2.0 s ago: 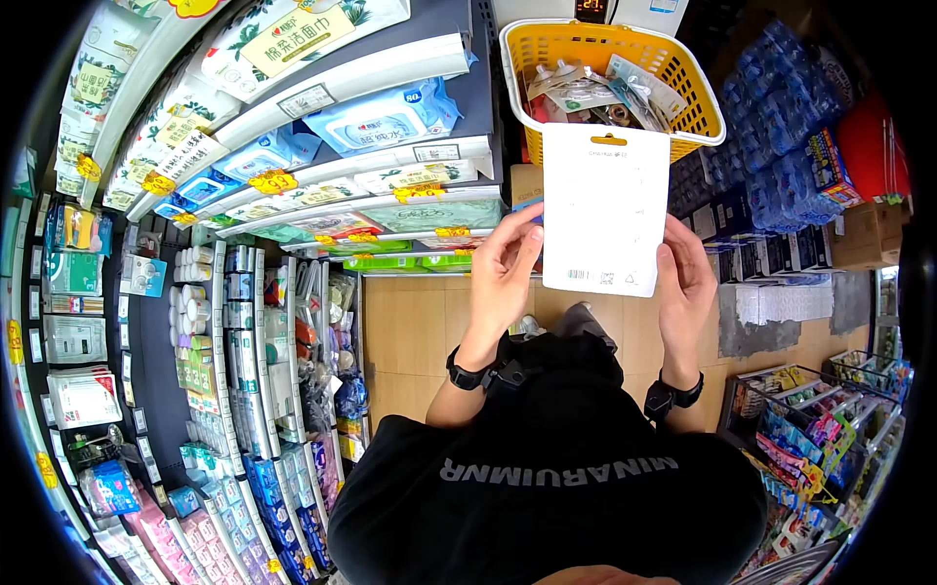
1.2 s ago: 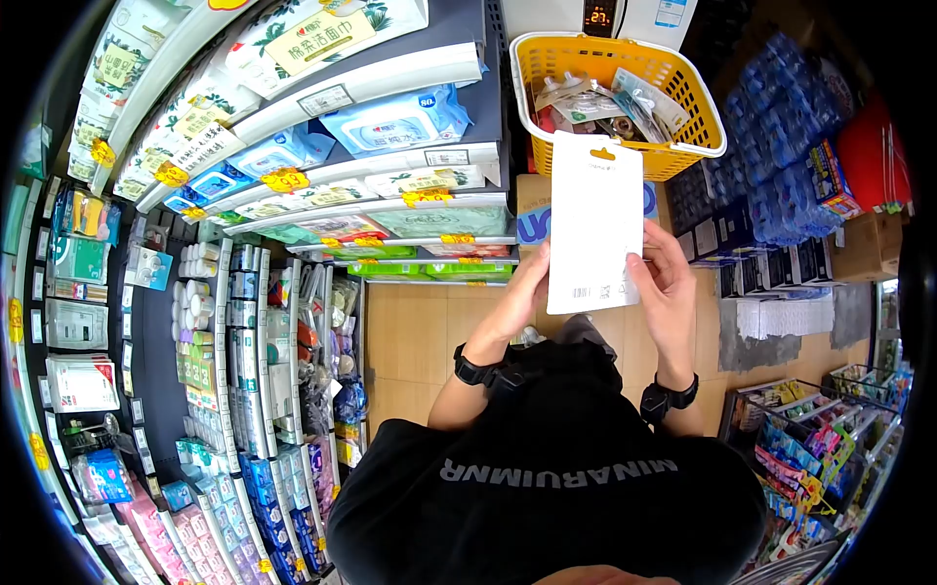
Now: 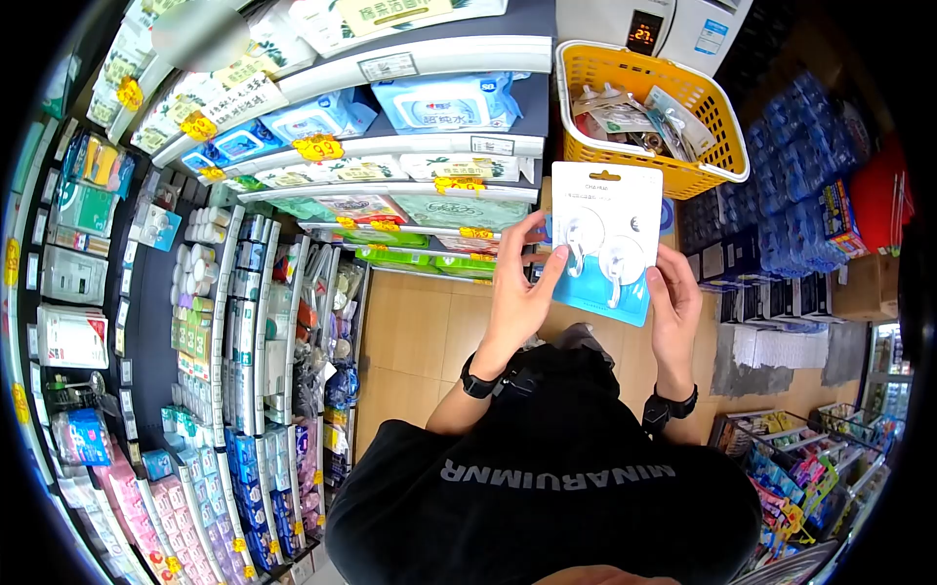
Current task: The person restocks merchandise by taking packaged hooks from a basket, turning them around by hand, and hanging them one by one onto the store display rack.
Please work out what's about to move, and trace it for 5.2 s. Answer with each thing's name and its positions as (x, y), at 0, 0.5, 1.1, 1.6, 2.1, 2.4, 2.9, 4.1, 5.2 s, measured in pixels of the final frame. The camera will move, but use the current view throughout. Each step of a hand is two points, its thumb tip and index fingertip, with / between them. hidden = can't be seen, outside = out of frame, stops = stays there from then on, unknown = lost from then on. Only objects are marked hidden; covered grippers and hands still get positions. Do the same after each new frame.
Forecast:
white and blue pack of suction hooks: (603, 243) (514, 257) (348, 320) (264, 295) (228, 295) (216, 291) (181, 259) (156, 232) (148, 235)
left hand: (565, 253)/(547, 217) (478, 289)/(459, 256) (346, 360)/(321, 347) (268, 333)/(248, 325) (238, 327)/(216, 324) (225, 322)/(205, 319) (183, 286)/(172, 280) (160, 260)/(151, 253) (157, 259)/(151, 253)
right hand: (649, 268)/(646, 246) (566, 270)/(567, 231) (389, 314)/(366, 273) (292, 288)/(275, 252) (253, 281)/(237, 257) (233, 280)/(225, 257) (194, 252)/(193, 233) (167, 226)/(167, 210) unknown

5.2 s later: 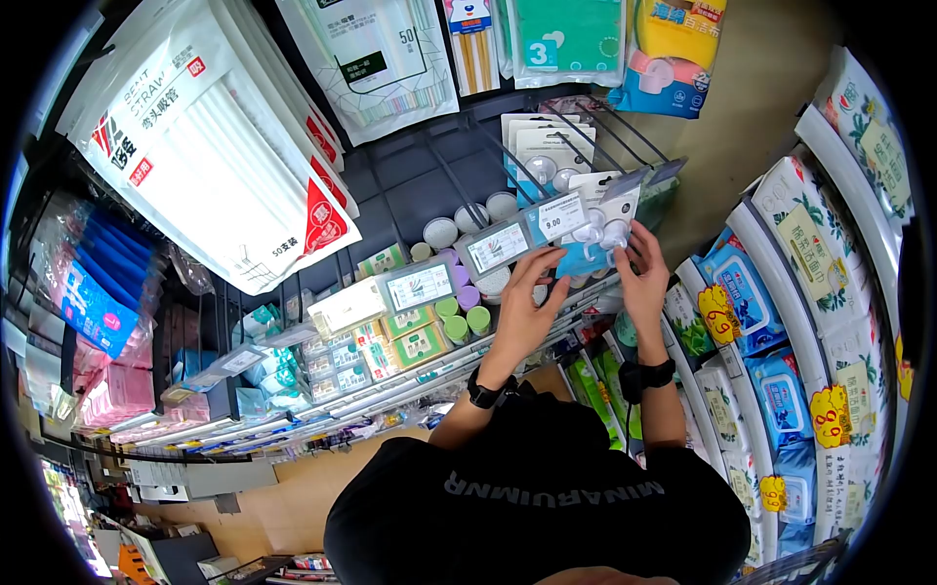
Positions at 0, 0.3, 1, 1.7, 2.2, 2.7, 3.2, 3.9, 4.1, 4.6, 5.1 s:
white and blue pack of suction hooks: (597, 228) (600, 228) (588, 223) (567, 189) (566, 185) (567, 181) (563, 179) (566, 183) stops
left hand: (568, 281)/(566, 252) (570, 282)/(565, 254) (569, 284)/(562, 256) (557, 250)/(545, 228) (544, 234)/(532, 210) (532, 199)/(501, 163) (518, 215)/(504, 179) (545, 214)/(521, 178) (550, 215)/(528, 179) (569, 291)/(527, 249) (664, 436)/(669, 400)

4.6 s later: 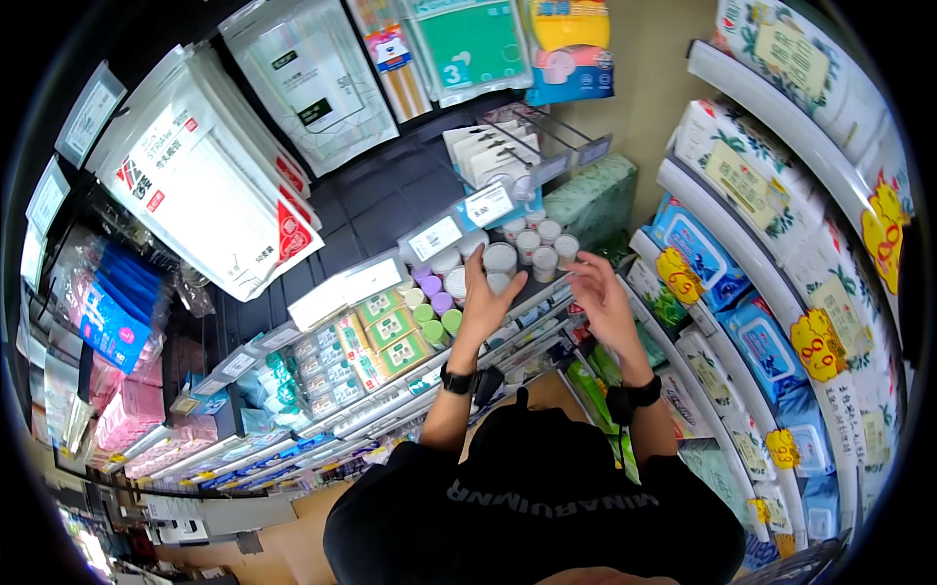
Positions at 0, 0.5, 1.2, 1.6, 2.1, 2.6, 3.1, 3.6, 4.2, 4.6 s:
left hand: (522, 277)/(481, 247) (635, 399)/(634, 363) outside/(724, 577) outside unknown
right hand: (572, 286)/(578, 257) (680, 420)/(691, 387) outside outside unknown

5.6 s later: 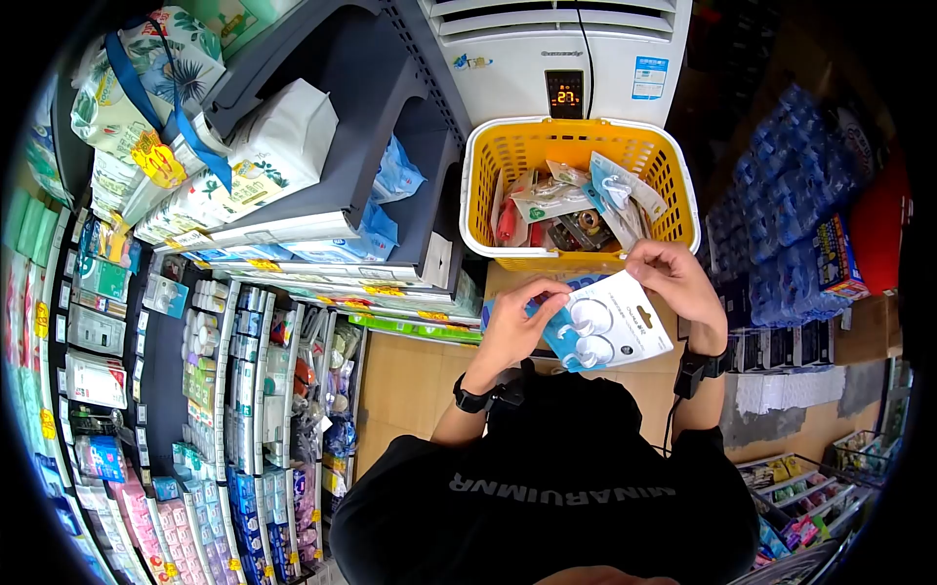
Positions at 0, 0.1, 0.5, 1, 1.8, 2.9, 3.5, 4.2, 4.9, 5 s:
white and blue pack of suction hooks: (608, 325) (610, 307) (596, 263) (601, 257) (612, 265) (616, 270) (614, 275) (603, 297) (620, 275) (622, 274)
left hand: (564, 299)/(565, 290) (562, 294)/(563, 287) (545, 265)/(549, 257) (551, 264)/(551, 245) (562, 286)/(563, 259) (564, 290)/(565, 262) (569, 306)/(566, 266) (568, 316)/(605, 302) (595, 311)/(570, 263) (586, 307)/(568, 263)
right hand: (627, 270)/(628, 281) (634, 261)/(631, 272) (693, 253)/(660, 236) (641, 298)/(657, 249) (634, 305)/(667, 254) (639, 309)/(666, 261) (644, 313)/(653, 273) (623, 321)/(624, 289) (656, 307)/(656, 279) (660, 306)/(655, 283)

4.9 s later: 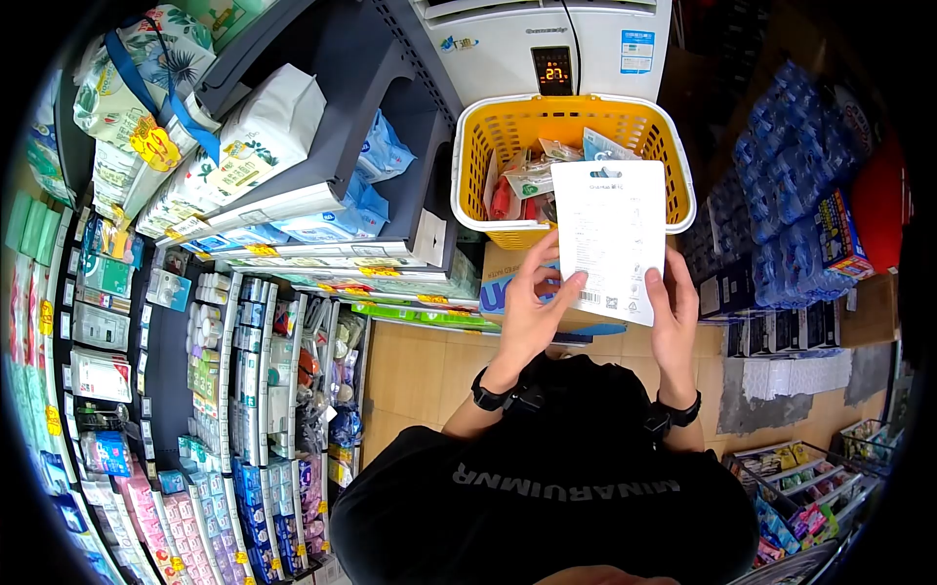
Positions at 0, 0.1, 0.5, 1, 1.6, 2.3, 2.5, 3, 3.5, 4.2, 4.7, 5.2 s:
white and blue pack of suction hooks: (611, 241) (612, 240) (613, 242) (612, 242) (608, 250) (587, 276) (566, 261) (432, 311) (267, 410) (230, 410) (193, 362) (181, 340)
left hand: (585, 278)/(558, 230) (575, 274)/(556, 230) (556, 266)/(556, 233) (555, 265)/(556, 233) (558, 267)/(566, 248) (582, 296)/(587, 270) (586, 306)/(571, 270) (430, 338)/(428, 317) (298, 422)/(300, 414) (259, 427)/(260, 423) (223, 385)/(224, 383) (206, 360)/(208, 360)
right hand: (648, 271)/(647, 243) (652, 270)/(647, 248) (650, 271)/(645, 251) (640, 276)/(642, 251) (632, 278)/(649, 240) (605, 312)/(614, 262) (591, 320)/(597, 282) (532, 313)/(532, 281) (332, 383)/(327, 358) (277, 398)/(268, 366) (224, 357)/(219, 337) (206, 332)/(205, 322)

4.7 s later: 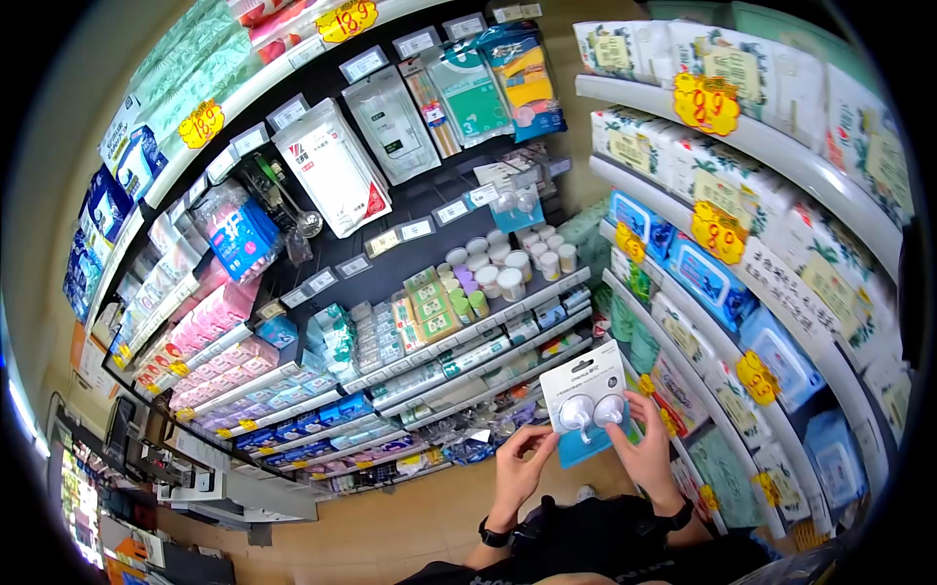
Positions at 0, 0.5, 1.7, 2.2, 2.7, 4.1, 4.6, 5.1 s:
white and blue pack of suction hooks: (589, 402) (557, 328) (540, 217) (534, 215) (528, 211) (522, 207) stops
left hand: (556, 437)/(553, 431) (531, 355)/(529, 354) (511, 234)/(509, 232) (508, 235)/(507, 232) (502, 241)/(500, 236) (507, 252)/(506, 245) (533, 303)/(534, 293) (557, 373)/(558, 358)
right hand: (609, 425)/(627, 396) (575, 335)/(583, 322) (545, 225)/(552, 214) (539, 219)/(546, 209) (533, 214)/(541, 205) (546, 239)/(551, 226) (578, 299)/(592, 275) (607, 387)/(622, 357)

